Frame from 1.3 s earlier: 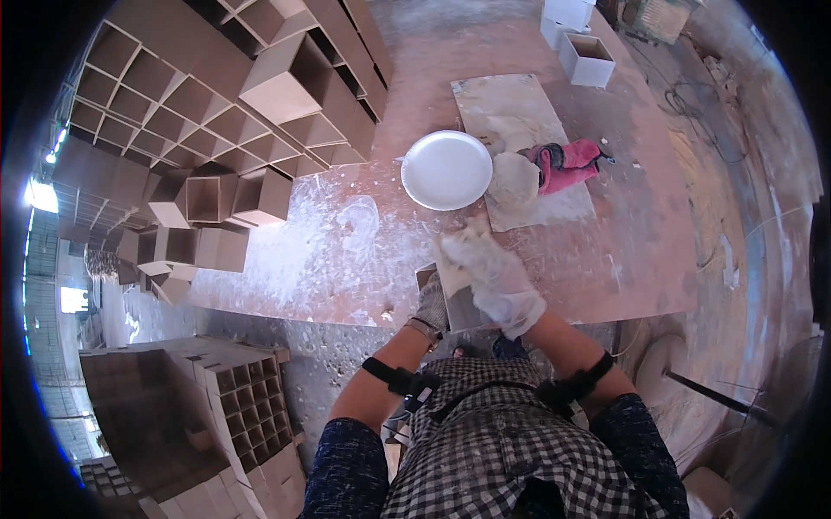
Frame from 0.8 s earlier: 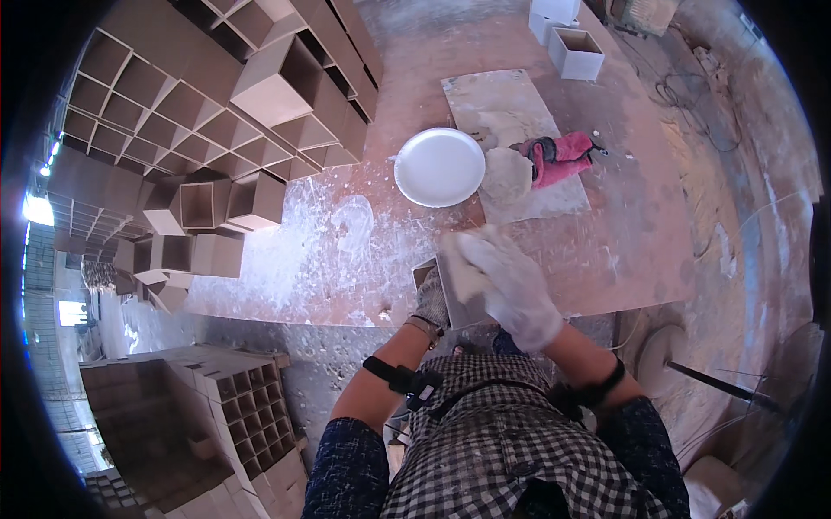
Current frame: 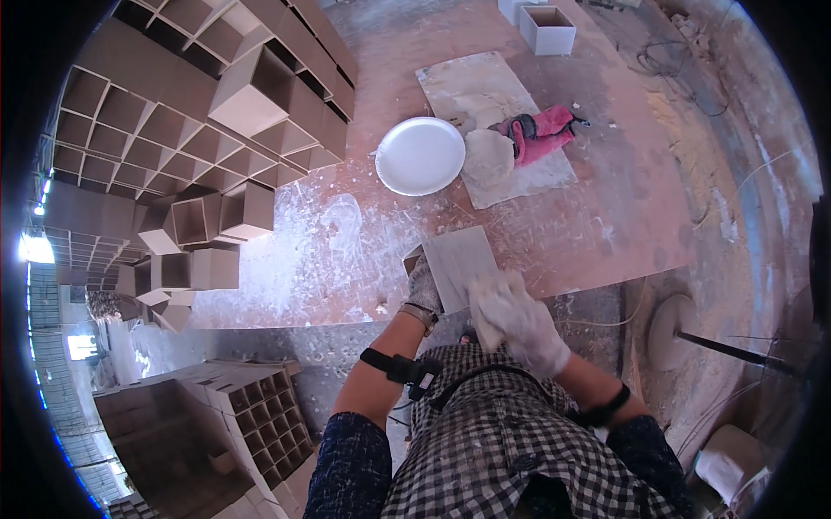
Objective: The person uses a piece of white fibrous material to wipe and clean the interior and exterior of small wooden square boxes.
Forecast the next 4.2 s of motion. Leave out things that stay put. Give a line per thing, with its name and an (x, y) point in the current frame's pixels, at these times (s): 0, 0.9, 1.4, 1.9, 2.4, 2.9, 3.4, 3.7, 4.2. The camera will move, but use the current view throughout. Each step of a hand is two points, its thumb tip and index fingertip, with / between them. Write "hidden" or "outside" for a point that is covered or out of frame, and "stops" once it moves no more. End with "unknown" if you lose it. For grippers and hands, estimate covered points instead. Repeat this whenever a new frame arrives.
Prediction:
white-coated square wooden box: (454, 267) (274, 280) (298, 227) (460, 75) (478, 53) (528, 23) (599, 60) (539, 12) (525, 19)
white fibrous wiping pad: (486, 311) (487, 239) (511, 205) (550, 75) (609, 189) (584, 214) stops
left hand: (432, 245)/(450, 239) (281, 282)/(265, 253) (324, 229)/(311, 189) (524, 58)/(539, 42) (470, 40)/(480, 34) (538, 24)/(526, 10) (617, 48)/(620, 42) (548, 16)/(540, 8) (533, 13)/(519, 12)
right hand: (502, 324)/(478, 297) (509, 246)/(484, 225) (520, 219)/(511, 176) (559, 147)/(555, 75) (621, 201)/(605, 174) (605, 209)/(593, 187) (616, 94)/(617, 79) (645, 143)/(636, 135) (660, 191)/(653, 182)

